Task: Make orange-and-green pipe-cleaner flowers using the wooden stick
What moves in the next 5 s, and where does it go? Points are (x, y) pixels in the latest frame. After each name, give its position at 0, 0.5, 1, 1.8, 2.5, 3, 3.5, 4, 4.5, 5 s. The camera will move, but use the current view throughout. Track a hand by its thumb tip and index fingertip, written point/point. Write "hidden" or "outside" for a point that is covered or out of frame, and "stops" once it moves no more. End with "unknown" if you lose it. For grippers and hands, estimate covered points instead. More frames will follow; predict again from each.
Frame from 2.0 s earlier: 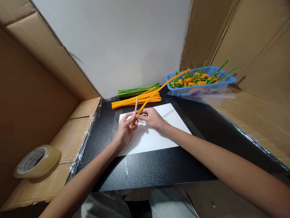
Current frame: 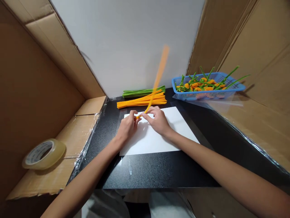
orange pipe cleaner: (156, 88) (164, 104) (160, 98) (168, 98) (156, 110) (157, 109) (165, 110) (154, 113) (154, 102) (161, 108)
wooden stick: (140, 117) (142, 108) (152, 120) (143, 112) (154, 123) (145, 118) (143, 107) (151, 122) (144, 118) (143, 109)
left hand: (139, 120)/(138, 115) (141, 115)/(137, 113) (143, 123)/(142, 120) (138, 118)/(136, 115) (145, 124)/(142, 120) (139, 120)/(142, 117) (139, 113)/(134, 112) (144, 123)/(142, 121) (138, 120)/(142, 119) (137, 115)/(135, 113)
right hand: (140, 114)/(141, 117) (144, 114)/(143, 116) (146, 118)/(148, 118) (141, 114)/(143, 118) (149, 123)/(149, 122) (145, 116)/(145, 118) (145, 113)/(144, 113) (148, 123)/(149, 122) (145, 116)/(145, 117) (144, 109)/(147, 116)

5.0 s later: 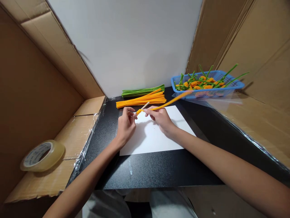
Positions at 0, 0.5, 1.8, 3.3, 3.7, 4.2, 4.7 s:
orange pipe cleaner: (160, 107) (158, 107) (145, 113) (146, 115) (147, 121) (136, 108) (144, 119)
wooden stick: (142, 108) (149, 112) (143, 110) (144, 116) (146, 123) (136, 108) (143, 119)
left hand: (136, 115)/(134, 112) (144, 117)/(140, 117) (141, 115)/(135, 118) (141, 119)/(133, 121) (139, 125)/(137, 127) (133, 112)/(129, 115) (140, 121)/(132, 122)
right hand: (144, 108)/(147, 115) (149, 115)/(149, 112) (145, 115)/(146, 116) (152, 108)/(152, 108) (148, 110)/(148, 111) (146, 118)/(141, 116) (152, 114)/(144, 114)

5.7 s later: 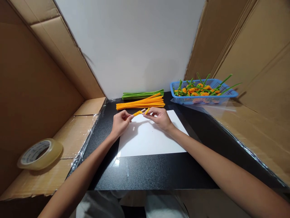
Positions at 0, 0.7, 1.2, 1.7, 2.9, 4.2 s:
orange pipe cleaner: (139, 113) (138, 112) (143, 125) (137, 112) (138, 112) (139, 114)
wooden stick: (138, 113) (138, 112) (142, 125) (136, 112) (137, 113) (138, 115)
left hand: (135, 116)/(130, 119) (137, 117)/(132, 120) (135, 125)/(134, 127) (132, 115)/(129, 119) (133, 116)/(129, 120) (134, 117)/(130, 121)
right hand: (143, 114)/(144, 116) (148, 109)/(147, 110) (146, 116)/(148, 117) (144, 113)/(145, 115) (146, 114)/(147, 116) (148, 112)/(146, 114)

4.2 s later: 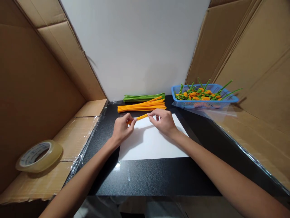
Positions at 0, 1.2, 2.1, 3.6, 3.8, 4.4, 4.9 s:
orange pipe cleaner: (141, 117) (140, 122) (141, 120) (140, 122) (140, 123) (139, 123) (141, 120)
left hand: (136, 120)/(132, 123) (137, 124)/(132, 127) (134, 121)/(132, 122) (133, 121)/(133, 121) (134, 122)/(134, 121) (128, 120)/(129, 118) (128, 121)/(128, 123)
right hand: (150, 115)/(148, 117) (148, 120)/(146, 118) (149, 121)/(149, 124) (147, 123)/(148, 127) (148, 125)/(149, 128) (153, 123)/(152, 122) (154, 119)/(153, 120)

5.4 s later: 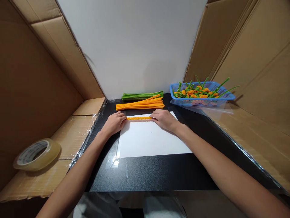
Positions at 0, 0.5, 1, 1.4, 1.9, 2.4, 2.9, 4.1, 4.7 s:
orange pipe cleaner: (138, 119) (139, 120) (139, 121) (139, 123) (140, 125) (140, 125) (139, 123) (136, 117) (135, 116)
wooden stick: (138, 119) (139, 120) (139, 121) (141, 123) (143, 125) (143, 125) (142, 123) (139, 115) (139, 115)
left hand: (126, 120)/(126, 122) (128, 121)/(128, 124) (132, 122)/(131, 125) (135, 124)/(133, 128) (136, 127)/(135, 129) (137, 126)/(137, 129) (137, 124)/(135, 126) (130, 119)/(129, 123) (129, 119)/(129, 123)
right hand: (151, 119)/(149, 120) (149, 120)/(146, 121) (147, 121)/(143, 121) (144, 123)/(141, 123) (142, 126)/(139, 126) (142, 126)/(139, 125) (142, 124)/(138, 123) (165, 104)/(157, 123) (153, 104)/(157, 114)

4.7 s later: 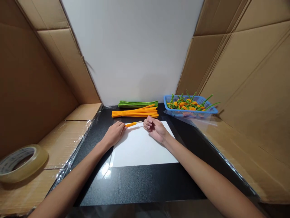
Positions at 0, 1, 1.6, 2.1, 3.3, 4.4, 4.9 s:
orange pipe cleaner: (130, 124) (136, 133) (135, 134) (131, 124) hidden (129, 128) (130, 130)
wooden stick: (135, 123) (138, 133) (137, 134) (137, 123) (141, 126) (144, 119) (141, 119)
left hand: (125, 127)/(124, 131) (133, 135)/(131, 136) (133, 136)/(132, 137) (125, 125)/(124, 128) (133, 131)/(132, 131) (129, 130)/(128, 121) (132, 132)/(131, 127)
right hand: (148, 114)/(152, 123) (136, 134)/(135, 134) (135, 135)/(134, 136) (139, 126)/(139, 121) (144, 124)/(147, 126) (155, 120)/(155, 121) (149, 117)/(146, 117)

